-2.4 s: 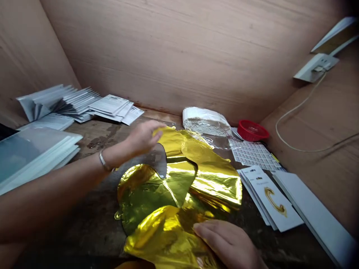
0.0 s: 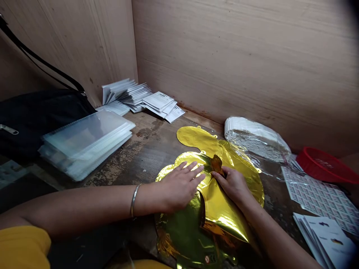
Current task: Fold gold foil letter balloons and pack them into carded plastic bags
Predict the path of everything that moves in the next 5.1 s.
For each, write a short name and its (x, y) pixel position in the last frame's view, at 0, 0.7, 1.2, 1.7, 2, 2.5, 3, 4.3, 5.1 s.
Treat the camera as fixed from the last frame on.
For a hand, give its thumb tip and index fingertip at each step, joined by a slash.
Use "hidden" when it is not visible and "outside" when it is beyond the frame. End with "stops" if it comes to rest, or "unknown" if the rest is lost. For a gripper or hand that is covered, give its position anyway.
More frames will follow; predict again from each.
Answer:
gold foil letter C balloon: (213, 196) (218, 194) (219, 193) (220, 193) (217, 198) (214, 188) (212, 190) (217, 193) (218, 196)
left hand: (196, 191)/(205, 178) (193, 189)/(199, 176) (194, 188)/(199, 176) (193, 188)/(199, 176) (194, 188)/(199, 175) (194, 188)/(200, 175) (195, 188)/(198, 174) (207, 209)/(213, 188) (210, 217)/(212, 189)
right hand: (212, 172)/(218, 178) (250, 226)/(249, 210) (276, 230)/(272, 217) (255, 245)/(257, 212) (250, 253)/(240, 221) (209, 206)/(207, 186) (194, 233)/(204, 196) (215, 247)/(220, 213) outside/(256, 250)

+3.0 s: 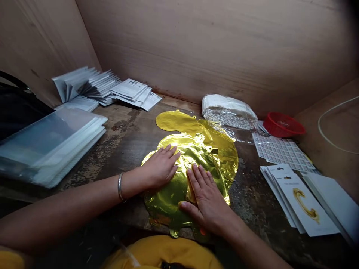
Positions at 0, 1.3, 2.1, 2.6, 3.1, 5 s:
gold foil letter C balloon: (194, 164) (198, 166) (199, 168) (196, 163) (195, 161) (182, 136)
left hand: (178, 166)/(181, 154) (190, 181)/(194, 163) (194, 187)/(194, 163) (190, 180)/(192, 158) (179, 143)/(176, 141) unknown
right hand: (181, 203)/(187, 171) (200, 208)/(201, 181) (218, 228)/(229, 200) (193, 177)/(192, 163) (195, 178)/(193, 163) (196, 152)/(228, 132)

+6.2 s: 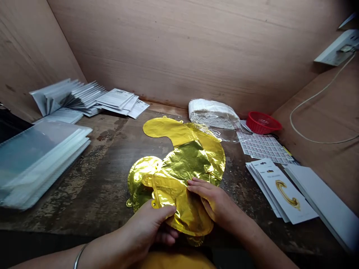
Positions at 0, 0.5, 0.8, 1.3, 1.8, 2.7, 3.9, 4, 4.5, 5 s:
gold foil letter C balloon: (182, 187) (189, 191) (190, 192) (188, 179) (194, 197) (189, 177) (191, 176) (193, 177) (185, 177) (188, 177)
left hand: (181, 207)/(179, 214) (179, 193)/(186, 192) (179, 196)/(187, 194) (170, 207)/(178, 195) (167, 211)/(177, 210) (171, 186)/(176, 171) (197, 195)/(203, 179) (197, 195)/(203, 179) (153, 176)/(162, 159) (176, 199)/(177, 201)
right hand: (201, 196)/(186, 189) (216, 201)/(202, 183) (220, 232)/(203, 210) (218, 213)/(209, 209) (206, 212)/(198, 200) (206, 187)/(205, 195) (205, 179)/(203, 166) (211, 174)/(212, 164) (204, 177)/(202, 165) (202, 185)/(198, 169)

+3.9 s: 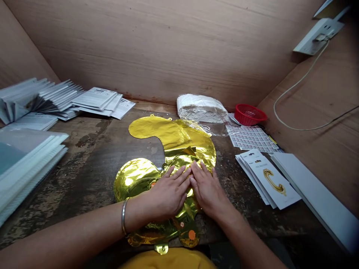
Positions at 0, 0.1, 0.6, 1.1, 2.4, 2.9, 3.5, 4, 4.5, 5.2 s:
gold foil letter C balloon: (182, 176) (184, 177) (177, 177) (179, 177) (172, 178) (171, 175) (177, 181) (167, 177) (166, 192) (173, 199)
left hand: (188, 195)/(194, 178) (188, 195)/(194, 178) (141, 181)/(151, 162) (168, 202)/(168, 204) (160, 184)/(161, 177) (164, 183)/(168, 179) (173, 197)/(183, 180) (153, 197)/(163, 179) (179, 222)/(177, 219) (162, 240)/(170, 210)
right hand: (196, 177)/(193, 164) (202, 172)/(203, 161) (195, 175)/(193, 163) (193, 184)/(188, 168) (183, 179)/(187, 188) (182, 177)/(185, 183) (188, 207)/(193, 181) (179, 208)/(180, 184) (184, 210)/(177, 202) (192, 208)/(185, 207)

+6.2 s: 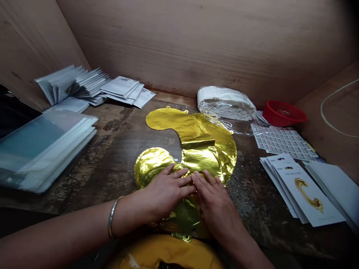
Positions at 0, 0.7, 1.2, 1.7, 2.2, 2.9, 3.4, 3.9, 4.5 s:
gold foil letter C balloon: (190, 183) (191, 181) (227, 199) outside (282, 228) (189, 184) (183, 185) (186, 197) hidden
white folded card with gold C print: (309, 194) (309, 194) (309, 194) (318, 197) (282, 176) (175, 180) (184, 170) (187, 180) (183, 184)
left hand: (182, 199)/(200, 190) (193, 182)/(182, 182) (220, 191)/(204, 185) (298, 199)/(311, 192) (266, 138)/(267, 135) (163, 159)/(170, 161) (165, 168)/(176, 155) (170, 186)/(182, 171) (176, 168)/(175, 155)
right hand: (202, 191)/(193, 176) (202, 193)/(197, 175) (247, 194)/(223, 185) outside unknown

